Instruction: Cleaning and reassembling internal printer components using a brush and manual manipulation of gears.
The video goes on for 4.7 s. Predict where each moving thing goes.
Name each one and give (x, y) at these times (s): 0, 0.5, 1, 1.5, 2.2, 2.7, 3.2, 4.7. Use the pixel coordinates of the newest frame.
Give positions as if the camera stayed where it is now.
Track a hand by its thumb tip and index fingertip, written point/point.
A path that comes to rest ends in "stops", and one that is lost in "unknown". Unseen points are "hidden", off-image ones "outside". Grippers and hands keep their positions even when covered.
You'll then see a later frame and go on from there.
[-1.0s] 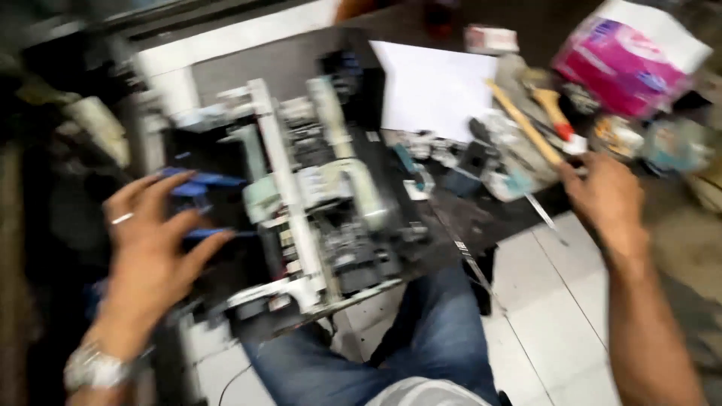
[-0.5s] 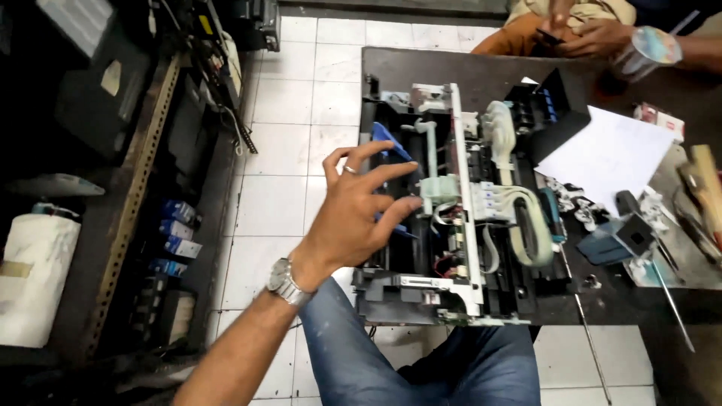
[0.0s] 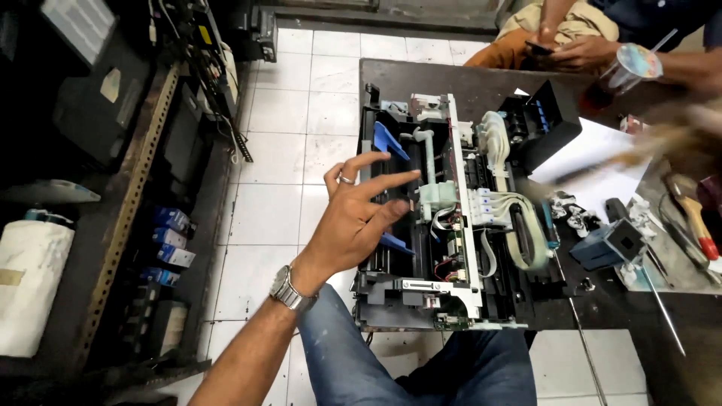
long wooden-handled brush: (510, 139) (391, 72) (440, 78) (471, 47) (451, 56) (482, 85) (448, 76) (475, 141)
left hand: (402, 205)/(404, 213) (238, 299)/(274, 269) (341, 319)/(339, 311) (336, 303)/(329, 294) (330, 320)/(328, 288) (334, 297)/(329, 288) stops

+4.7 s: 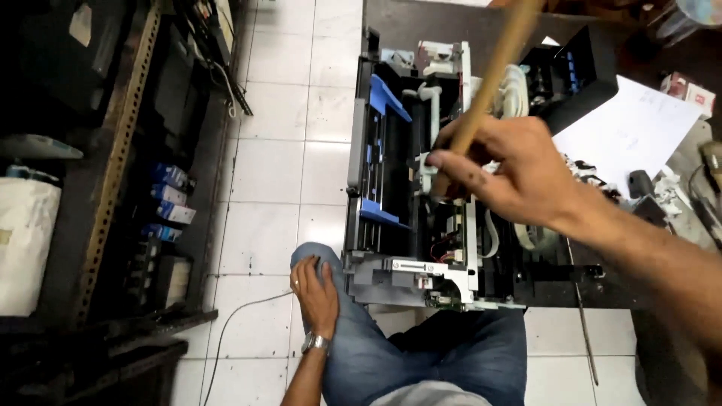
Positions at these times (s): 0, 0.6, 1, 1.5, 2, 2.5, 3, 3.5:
long wooden-handled brush: (482, 104) (526, 69) (493, 47) (491, 69) (403, 71) outside outside (650, 276)
left hand: (324, 265)/(319, 258) (320, 266)/(315, 258) (279, 279)/(278, 252) (400, 244)/(392, 228) (405, 252)/(390, 223) (421, 314)/(394, 229) (419, 295)/(408, 247) (399, 268)/(390, 230)
right hand: (445, 152)/(443, 153) (427, 145)/(418, 147) (435, 104)/(437, 115) (440, 124)/(444, 131) (401, 173)/(408, 176) (625, 167)/(605, 166) outside (650, 299)/(646, 277)

